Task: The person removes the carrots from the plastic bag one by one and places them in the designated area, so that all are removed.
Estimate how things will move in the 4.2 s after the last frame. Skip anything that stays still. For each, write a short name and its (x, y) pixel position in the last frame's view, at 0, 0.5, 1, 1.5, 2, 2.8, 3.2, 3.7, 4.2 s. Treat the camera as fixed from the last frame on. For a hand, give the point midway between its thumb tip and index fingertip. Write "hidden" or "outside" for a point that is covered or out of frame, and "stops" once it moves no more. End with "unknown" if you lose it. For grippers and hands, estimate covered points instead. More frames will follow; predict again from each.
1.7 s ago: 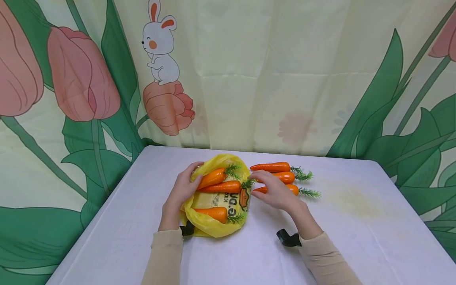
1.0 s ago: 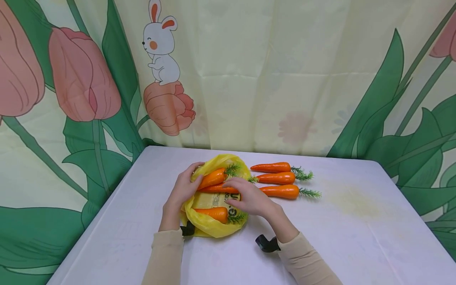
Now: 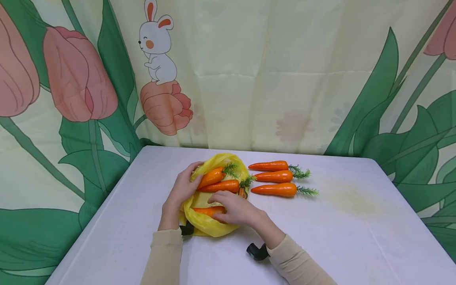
orange toy carrot: (212, 212) (212, 213) (213, 210) (218, 200) (230, 193) (260, 193) (275, 199) (278, 205) (278, 204)
right hand: (212, 211) (214, 215) (216, 211) (227, 201) (239, 195) (270, 196) (285, 200) (288, 206) (291, 206)

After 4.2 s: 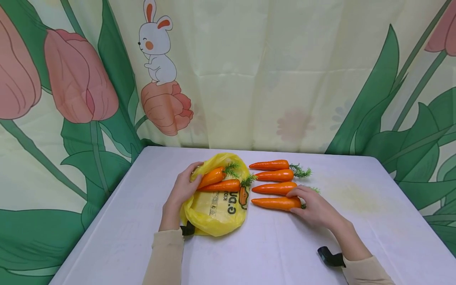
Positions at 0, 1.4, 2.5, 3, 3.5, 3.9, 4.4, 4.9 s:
right hand: (292, 205) (293, 200) (255, 187) (242, 186) (233, 186) (229, 187) stops

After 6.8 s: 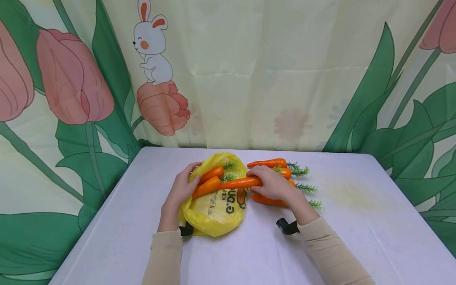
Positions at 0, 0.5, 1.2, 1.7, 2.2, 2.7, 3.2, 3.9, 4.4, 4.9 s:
slender orange toy carrot: (243, 183) (263, 174) (283, 163) (304, 155) (313, 156) (318, 161) (323, 166) (321, 167) (323, 167) (326, 167)
right hand: (251, 184) (272, 175) (301, 164) (314, 157) (323, 160) (328, 162) (334, 167) stops

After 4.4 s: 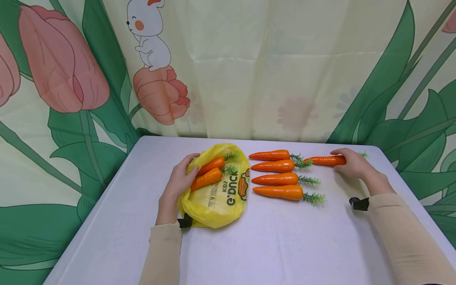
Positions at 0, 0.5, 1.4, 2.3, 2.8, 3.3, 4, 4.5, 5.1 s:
plump orange toy carrot: (207, 178) (207, 178) (207, 178) (207, 178) (207, 178) (207, 178) (206, 182) (209, 179) (220, 170)
right hand: (337, 161) (336, 160) (299, 147) (240, 155) (220, 164) (212, 172) (210, 181) (214, 178) (230, 170)

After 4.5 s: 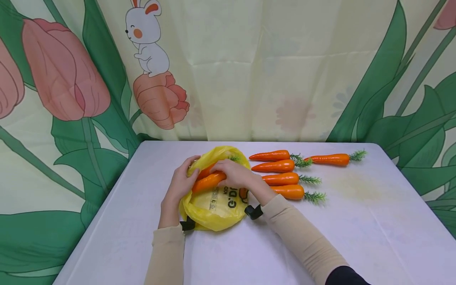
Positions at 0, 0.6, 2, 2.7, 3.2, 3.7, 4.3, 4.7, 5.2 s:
plump orange toy carrot: (209, 181) (220, 172) (271, 160) (297, 159) (311, 163) (325, 166) (334, 173) stops
right hand: (215, 180) (230, 171) (280, 161) (306, 161) (321, 164) (336, 166) (345, 173) stops

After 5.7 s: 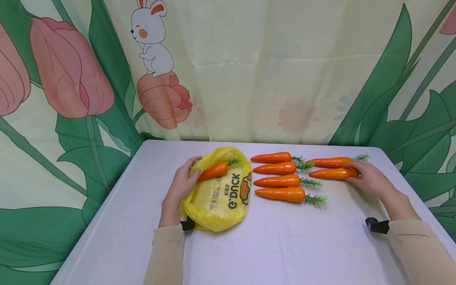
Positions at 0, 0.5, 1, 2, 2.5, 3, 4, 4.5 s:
right hand: (350, 174) (351, 175) (349, 173) (317, 160) (293, 155) (269, 152) (232, 161) (222, 167)

